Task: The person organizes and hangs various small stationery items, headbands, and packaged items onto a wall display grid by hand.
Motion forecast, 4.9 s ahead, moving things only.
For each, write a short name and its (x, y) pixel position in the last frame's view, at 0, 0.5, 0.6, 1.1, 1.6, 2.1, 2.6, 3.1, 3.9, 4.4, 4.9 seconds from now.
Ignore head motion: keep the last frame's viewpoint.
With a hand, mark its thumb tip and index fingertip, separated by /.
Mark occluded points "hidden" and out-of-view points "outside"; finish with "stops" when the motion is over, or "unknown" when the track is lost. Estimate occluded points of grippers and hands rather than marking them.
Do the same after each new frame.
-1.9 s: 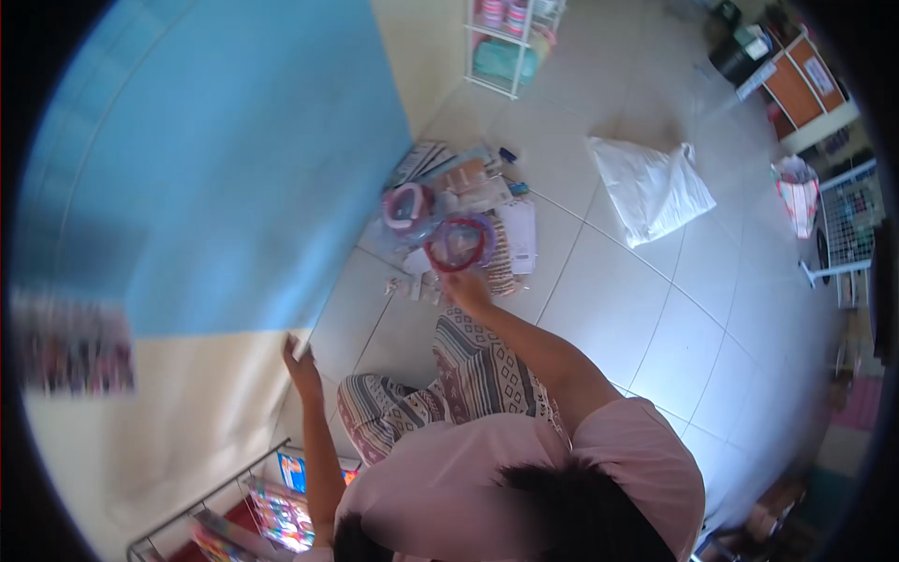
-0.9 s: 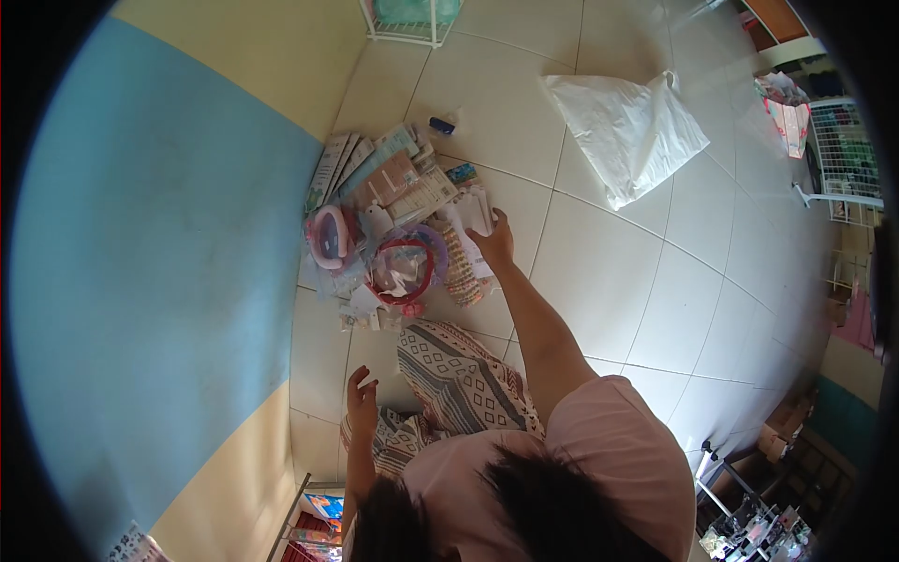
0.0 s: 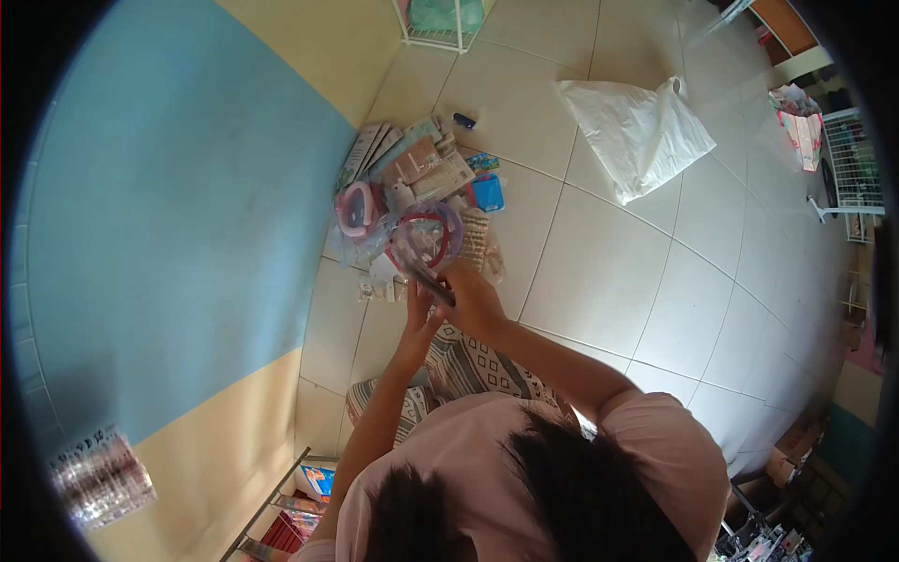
blue drawing board toy pack: (487, 192) (487, 192) (487, 192) (497, 198) (511, 211) (510, 197) (325, 405) outside hidden hidden hidden
pink drawing board toy pack: hidden hidden hidden (479, 196) (496, 209) (429, 272) (319, 385) hidden hidden hidden hidden
left hand: (443, 312)/(417, 277) (396, 354)/(387, 340) (397, 348)/(389, 334) (398, 364)/(392, 349) (391, 381)/(386, 364) (394, 382)/(389, 366) (337, 393)/(310, 374) unknown
right hand: (444, 289)/(450, 274) (508, 246)/(530, 235) (503, 222)/(527, 213) (490, 204)/(510, 196) (507, 221)/(522, 215) (502, 209)/(517, 205) (349, 408)/(324, 382) unknown

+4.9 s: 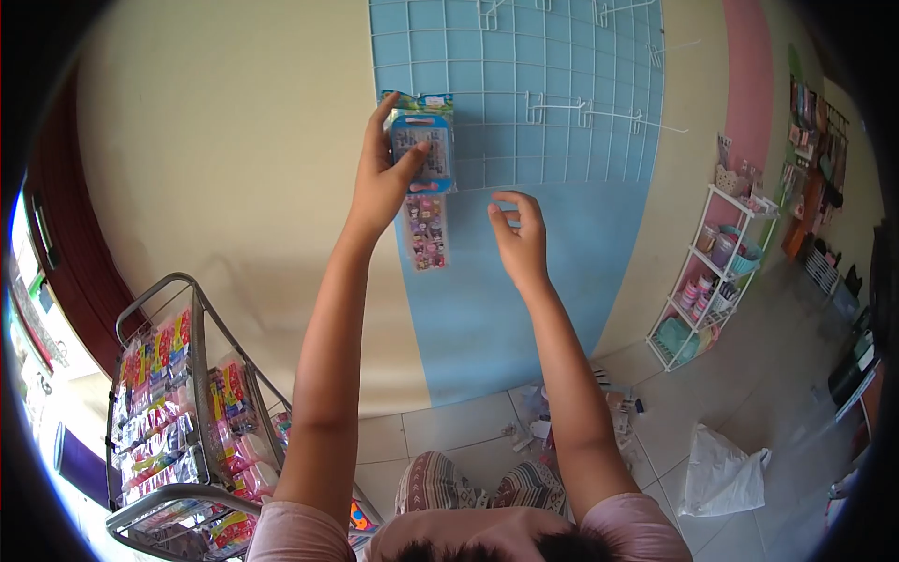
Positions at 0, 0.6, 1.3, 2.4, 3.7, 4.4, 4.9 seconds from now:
pink bunny-shaped nail pack: hidden hidden hidden (614, 496) (538, 445) (489, 489) (450, 405)
black-edged sticker sheet: hidden hidden hidden hidden (509, 408) (526, 447) (568, 252)
left hand: (427, 145)/(402, 97) (428, 145)/(404, 98) (436, 139)/(413, 100) (487, 436)/(494, 412) (523, 440)/(521, 431) (477, 476)/(482, 461) (436, 400)/(444, 389)
right hand: (491, 207)/(497, 196) (528, 257)/(529, 252) (580, 399)/(580, 401) (609, 498)/(629, 502) (535, 444)/(547, 429) (514, 450)/(520, 450) (597, 242)/(596, 232)

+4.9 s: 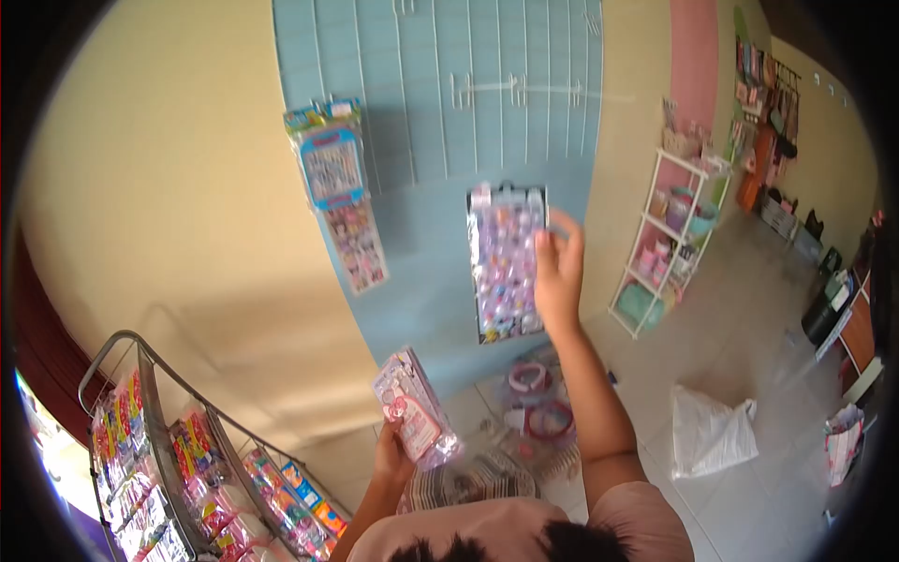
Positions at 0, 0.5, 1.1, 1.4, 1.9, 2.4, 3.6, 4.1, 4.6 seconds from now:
pink bunny-shaped nail pack: (414, 420) (418, 431) (435, 357) (449, 326) (427, 327) (429, 301) (482, 250) (464, 252) (469, 250)
black-edged sticker sheet: (508, 263) (511, 155) (438, 135) stops
lilac sticker sheet: hidden hidden hidden (461, 243) (520, 147) (470, 141) (445, 133) stops
pink sticker sheet: hidden hidden hidden hidden hidden hidden (534, 159) (483, 102) (456, 130)
purple cartoon nail sticker pack: hidden hidden hidden hidden (454, 271) hidden (496, 158) (482, 162) (495, 168)
pale blue cartoon nail sticker pack: hidden hidden hidden hidden hidden hidden (468, 190) (439, 188) (448, 189)
left hand: (398, 419)/(406, 405) (404, 429)/(408, 409) (415, 349)/(406, 319) (430, 320)/(415, 298) (404, 317)/(395, 289) (415, 295)/(405, 267) (470, 238)/(470, 217) (447, 242)/(442, 220) (452, 238)/(449, 215)
right hand: (544, 233)/(542, 222) (544, 125)/(541, 114) (475, 183)/(476, 185) (469, 244)/(473, 250) (538, 93)/(538, 107) (491, 107)/(507, 109) (543, 126)/(546, 130) (505, 113)/(514, 114) (529, 134)/(520, 140)

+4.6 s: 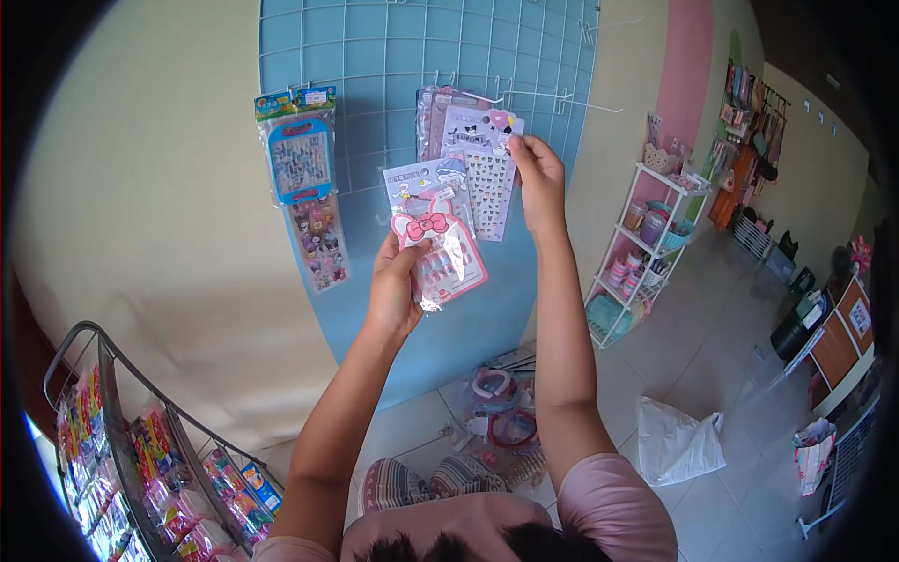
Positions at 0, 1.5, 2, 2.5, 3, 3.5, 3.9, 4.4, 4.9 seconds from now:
pink bunny-shaped nail pack: (441, 256) (427, 232) (477, 209) (492, 161) hidden hidden hidden hidden hidden
purple cartoon nail sticker pack: (480, 171) (446, 141) (446, 141) hidden hidden hidden hidden hidden hidden
pale blue cartoon nail sticker pack: (427, 191) (469, 144) stops
bunch of red and purple headbands: (511, 427) (511, 427) (511, 427) (511, 427) (511, 427) (511, 427) (516, 427) (526, 432) (597, 479)
left hand: (424, 243)/(423, 217) (411, 219)/(399, 190) (471, 207)/(472, 160) (487, 155)/(483, 104) (411, 364)/(410, 346) (416, 455)/(417, 451) (450, 455)/(451, 452) (477, 421)/(484, 435) (493, 433)/(487, 406)
right hand: (514, 138)/(504, 144) (505, 120)/(510, 123) (483, 153)/(482, 159) (505, 110)/(503, 116) (567, 372)/(566, 374) (517, 492)/(522, 498) (521, 432)/(543, 435) (525, 448)/(534, 443) (587, 490)/(591, 479)

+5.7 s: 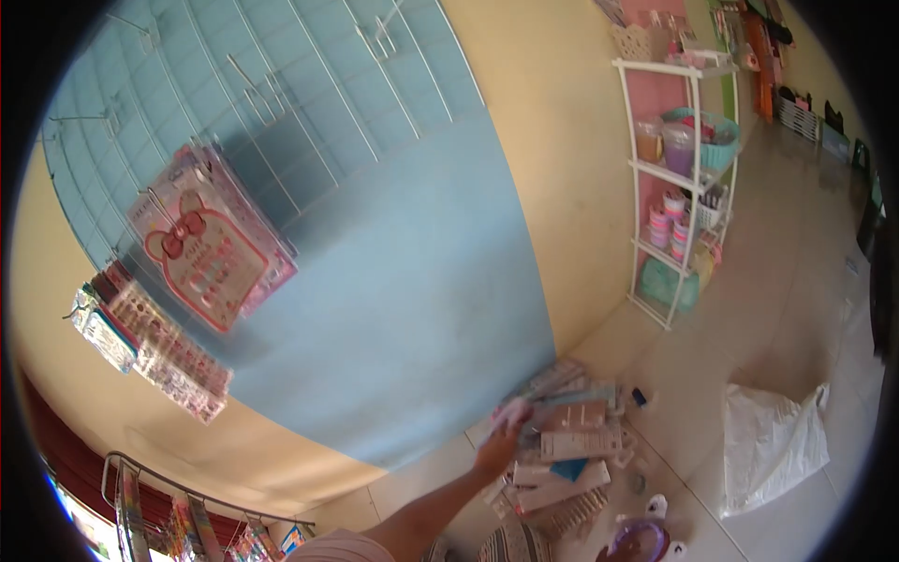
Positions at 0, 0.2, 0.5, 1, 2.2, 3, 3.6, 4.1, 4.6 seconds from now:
pink bunny-shaped nail pack: (208, 261) (208, 261) (208, 261) (208, 261) (208, 261) (223, 221) (214, 243) (145, 267) (441, 505)
pink sticker sheet: (270, 278) (270, 278) (270, 278) (270, 278) (270, 278) (296, 250) (302, 282) (347, 321) hidden
bunch of pink and grey headbands: (511, 414) (518, 427) (583, 522) (628, 534) (620, 525) stops
left hand: (514, 439)/(516, 417) (503, 466)/(510, 442) (553, 538)/(560, 510) (546, 542)/(552, 518) (456, 525)/(459, 505) (198, 217)/(172, 218) (181, 220)/(186, 217) (131, 232)/(168, 178) (423, 500)/(412, 470)
right hand: (618, 540)/(639, 532) (598, 534)/(623, 525) (594, 540)/(595, 522) (640, 539)/(669, 528) (634, 531)/(659, 531) (198, 214)/(231, 169) (183, 227)/(204, 207) (106, 194)/(145, 172) (441, 484)/(451, 481)

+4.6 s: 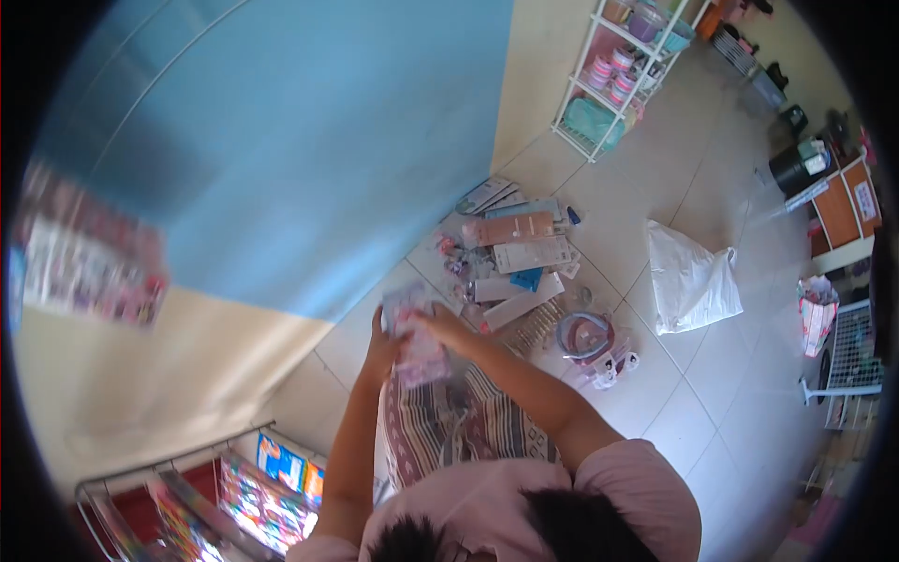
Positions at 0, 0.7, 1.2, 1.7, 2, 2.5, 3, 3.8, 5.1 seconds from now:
pink bunny-shaped nail pack: (417, 339) (371, 348) stops
pale pink stationery set: hidden (513, 194) (503, 195) (478, 176) (459, 195) outside outside hidden hidden
navy stationery set: hidden (501, 190) (480, 195) (453, 202) (431, 208) (270, 250) (182, 319) outside hidden
green stationery set: (479, 195) (479, 195) (473, 202) (447, 158) (412, 164) (164, 263) (102, 343) (85, 96) outside
left hand: (409, 334)/(380, 305) (369, 339)/(347, 316) (421, 304)/(419, 282) (433, 259)/(426, 244) (448, 229)/(453, 214) (278, 310)/(237, 272) (189, 397)/(155, 349) (84, 133)/(120, 87) unknown
right hand: (413, 314)/(419, 309) (533, 228)/(528, 208) (491, 199)/(482, 193) (490, 193)/(497, 181) (471, 223)/(477, 207) outside outside unknown

